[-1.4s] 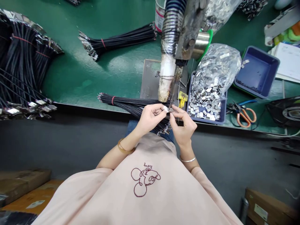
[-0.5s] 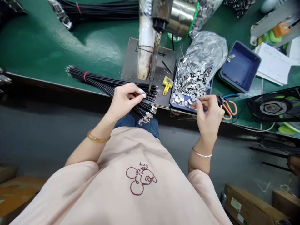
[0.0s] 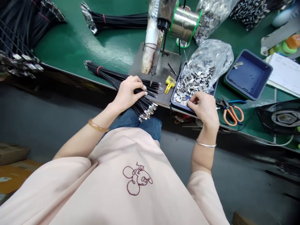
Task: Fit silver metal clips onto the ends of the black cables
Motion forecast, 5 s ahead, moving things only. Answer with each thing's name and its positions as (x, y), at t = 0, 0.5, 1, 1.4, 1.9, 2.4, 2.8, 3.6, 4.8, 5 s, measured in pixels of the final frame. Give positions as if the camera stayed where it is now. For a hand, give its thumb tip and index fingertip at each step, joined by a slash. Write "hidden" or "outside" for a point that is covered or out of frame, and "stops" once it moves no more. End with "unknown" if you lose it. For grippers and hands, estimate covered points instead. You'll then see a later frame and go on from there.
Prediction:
bundle of black cables with red band: (121, 81) (120, 79) (117, 79) (113, 77) (112, 77) (112, 77) (111, 76) (113, 76) stops
left hand: (147, 93)/(145, 92) (144, 91)/(144, 94) (143, 87)/(144, 92) (144, 92)/(146, 95) (145, 94)/(147, 98) (145, 93)/(146, 96) (144, 91)/(142, 97) (147, 90)/(148, 93) (148, 91)/(148, 96) (146, 92)/(146, 95)
right hand: (191, 102)/(192, 104) (188, 100)/(190, 102) (193, 94)/(194, 98) (157, 95)/(156, 95) (156, 93)/(156, 95) (156, 97)/(155, 95) (157, 97)/(156, 96) (153, 96)/(152, 94) stops

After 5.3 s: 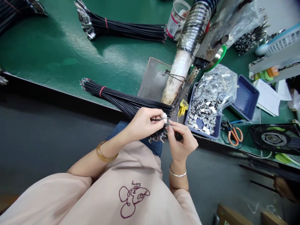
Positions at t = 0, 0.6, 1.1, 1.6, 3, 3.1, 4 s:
silver metal clip: (168, 122) (173, 115) (173, 116) (173, 124) (169, 121) (168, 121) (172, 115)
right hand: (171, 127)/(170, 127) (172, 120)/(171, 120) (171, 123)/(171, 124) (172, 127)/(173, 128) (168, 123)/(167, 126) (170, 123)/(169, 126) (172, 121)/(172, 120)

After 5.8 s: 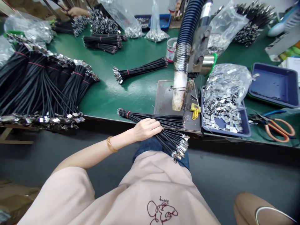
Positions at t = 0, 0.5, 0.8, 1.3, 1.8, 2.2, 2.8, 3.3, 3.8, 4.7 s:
bundle of black cables with red band: (154, 123) (124, 129) (116, 125) (141, 136) (123, 112) (153, 106) (146, 109) stops
left hand: (161, 128)/(159, 129) (121, 130)/(116, 129) (120, 126)/(114, 131) (146, 139)/(139, 147) (140, 101)/(135, 103) (163, 100)/(159, 88) (170, 118)/(174, 115) (170, 124)/(175, 122) (174, 130)/(178, 129) (181, 130)/(183, 127)

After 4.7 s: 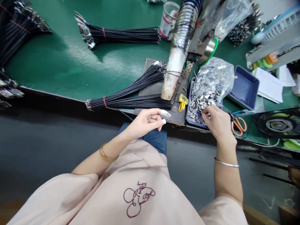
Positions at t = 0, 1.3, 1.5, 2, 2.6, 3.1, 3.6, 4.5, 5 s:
silver metal clip: hidden (171, 117) (172, 118) (169, 116) (172, 119) (173, 120) (172, 119) (173, 110) (173, 110)
single black cable: (138, 122) (140, 118) (140, 118) (138, 118) (138, 119) (138, 118) (139, 118) (139, 115) (139, 116)
left hand: (167, 122)/(170, 119) (170, 121)/(168, 124) (170, 121)/(169, 124) (167, 120)/(163, 126) (169, 123)/(166, 126) (169, 120)/(167, 122) (169, 121)/(167, 123) (169, 113)/(168, 116) (169, 113)/(168, 117)
right hand: (204, 113)/(204, 116) (173, 121)/(171, 120) (174, 121)/(172, 121) (172, 120)/(170, 121) (176, 121)/(176, 123) (176, 123)/(176, 123) (176, 123)/(177, 122) (173, 117)/(173, 117) (173, 116)/(173, 115)

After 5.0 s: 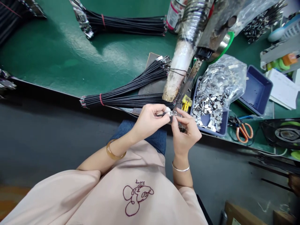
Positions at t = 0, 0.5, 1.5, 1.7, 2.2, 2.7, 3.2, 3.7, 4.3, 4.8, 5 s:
silver metal clip: (174, 113) (174, 115) (175, 126) (176, 127) (173, 120) (172, 119) (174, 114) (174, 113) (173, 133) hidden hidden
left hand: (169, 116)/(168, 120) (171, 117)/(167, 123) (171, 127)/(170, 129) (168, 127)/(167, 133) (165, 126)/(164, 131) (168, 121)/(165, 127) (172, 115)/(168, 121) (171, 114)/(168, 119) (167, 133)/(170, 136) (162, 107)/(163, 108) (162, 112)/(162, 114)
right hand: (174, 119)/(174, 118) (174, 121)/(175, 122) (177, 127)/(179, 128) (178, 121)/(180, 125) (172, 125)/(172, 125) (197, 128)/(198, 125) (176, 121)/(176, 124) (175, 123)/(176, 126) unknown

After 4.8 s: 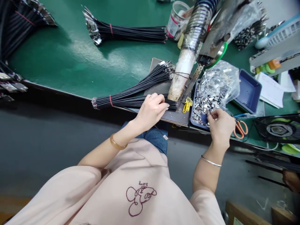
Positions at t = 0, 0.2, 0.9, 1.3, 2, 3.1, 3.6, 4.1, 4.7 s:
silver metal clip: hidden hidden (194, 122) (179, 118) (175, 120) (179, 111) stops
left hand: (166, 106)/(167, 107) (166, 111)/(166, 113) (174, 120)/(175, 121) (174, 120)/(173, 123) (176, 120)/(173, 122) (177, 112)/(173, 116) (176, 117)/(171, 120) (174, 114)/(171, 118) (174, 114)/(172, 117)
right hand: (210, 113)/(210, 116) (206, 117)/(207, 118) (195, 122)/(198, 125) (182, 122)/(182, 121) (177, 125)/(178, 123) (178, 118)/(178, 120) stops

